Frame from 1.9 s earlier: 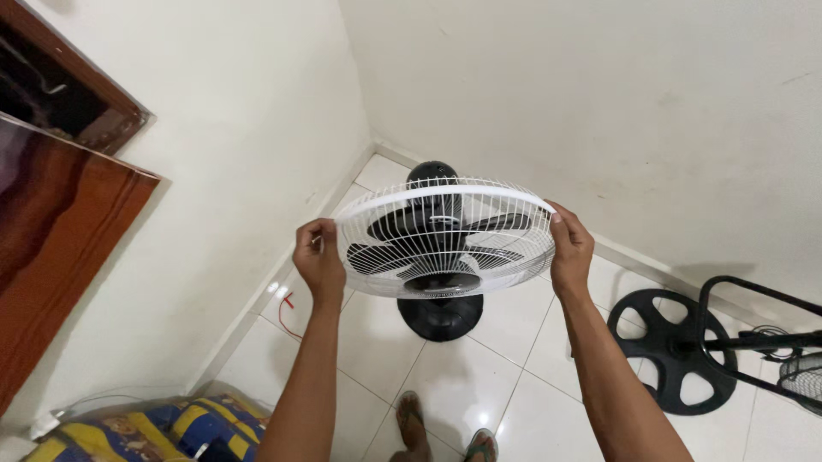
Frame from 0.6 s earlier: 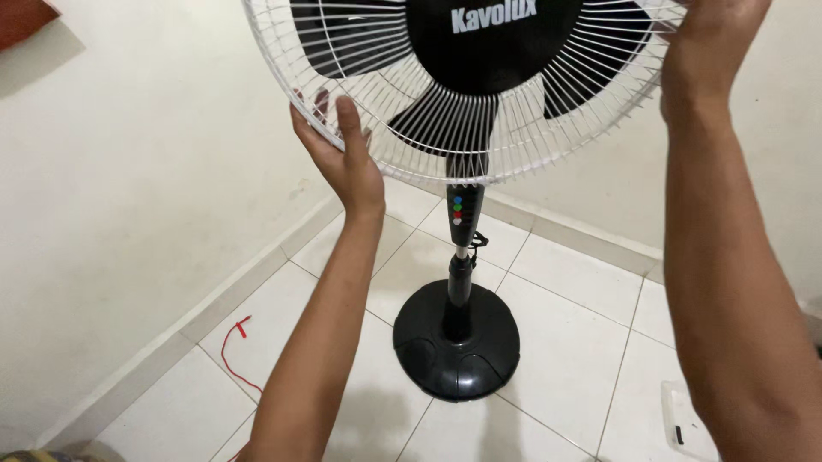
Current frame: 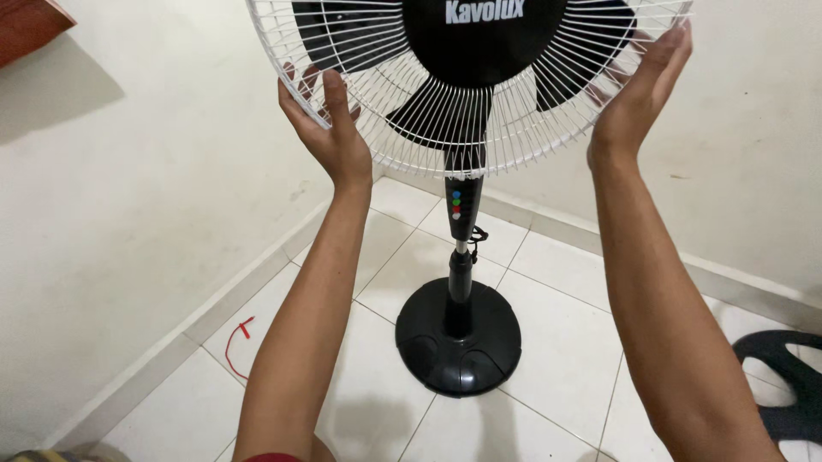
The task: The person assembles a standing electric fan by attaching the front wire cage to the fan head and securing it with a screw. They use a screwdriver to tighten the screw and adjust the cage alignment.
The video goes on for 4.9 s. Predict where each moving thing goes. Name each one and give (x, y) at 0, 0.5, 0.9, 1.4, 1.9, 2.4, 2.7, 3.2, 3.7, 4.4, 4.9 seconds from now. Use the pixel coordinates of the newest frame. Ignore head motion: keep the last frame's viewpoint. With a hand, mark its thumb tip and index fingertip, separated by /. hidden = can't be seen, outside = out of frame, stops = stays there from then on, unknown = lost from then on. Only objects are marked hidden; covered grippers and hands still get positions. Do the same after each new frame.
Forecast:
white wire front fan cage with black Kavolux hub: (484, 15) (484, 33) (488, 27) (482, 29) (475, 36) (481, 38) (487, 14) outside (495, 3) (480, 7) (485, 2)
left hand: (329, 79)/(291, 66) (332, 84)/(289, 69) (334, 83)/(287, 73) (335, 84)/(293, 75) (334, 86)/(293, 79) (333, 75)/(285, 60) (276, 40)/(270, 9) outside outside outside outside
right hand: (674, 46)/(680, 19) (655, 93)/(623, 60) (640, 96)/(606, 69) (638, 97)/(610, 71) (634, 86)/(612, 55) (661, 91)/(617, 50) (647, 81)/(622, 55) (639, 73)/(619, 55) (635, 76)/(622, 62) (625, 79)/(617, 72) (629, 73)/(615, 72)

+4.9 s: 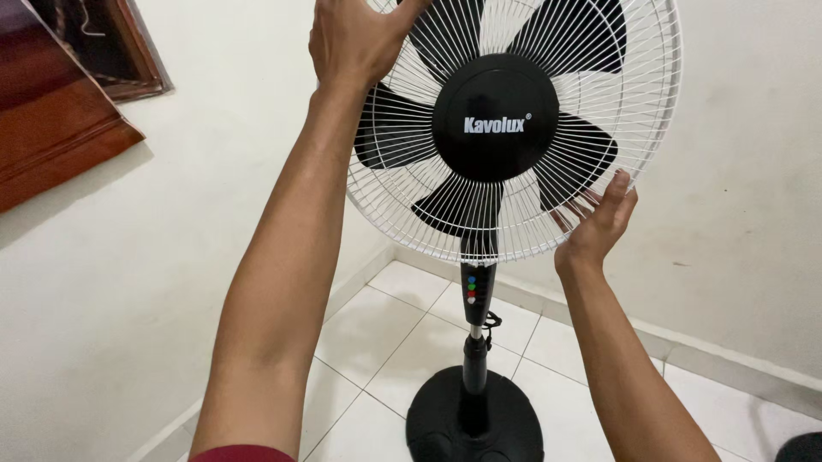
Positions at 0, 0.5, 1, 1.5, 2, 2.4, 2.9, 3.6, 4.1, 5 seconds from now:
left hand: outside (342, 39)/(331, 36) (410, 211)/(391, 208) (406, 216)/(384, 211) (408, 215)/(383, 210) (406, 212)/(377, 212) (410, 212)/(358, 214) (399, 208)/(354, 199) (352, 219)/(362, 207) (352, 216)/(353, 215)
right hand: (627, 176)/(615, 172) (636, 179)/(616, 170) (636, 177)/(621, 163) (647, 101)/(658, 87) (694, 73)/(651, 73) (681, 55)/(645, 71) (670, 55)/(650, 68) (678, 57)/(671, 54) (664, 62)/(661, 64) (668, 56)/(665, 59)

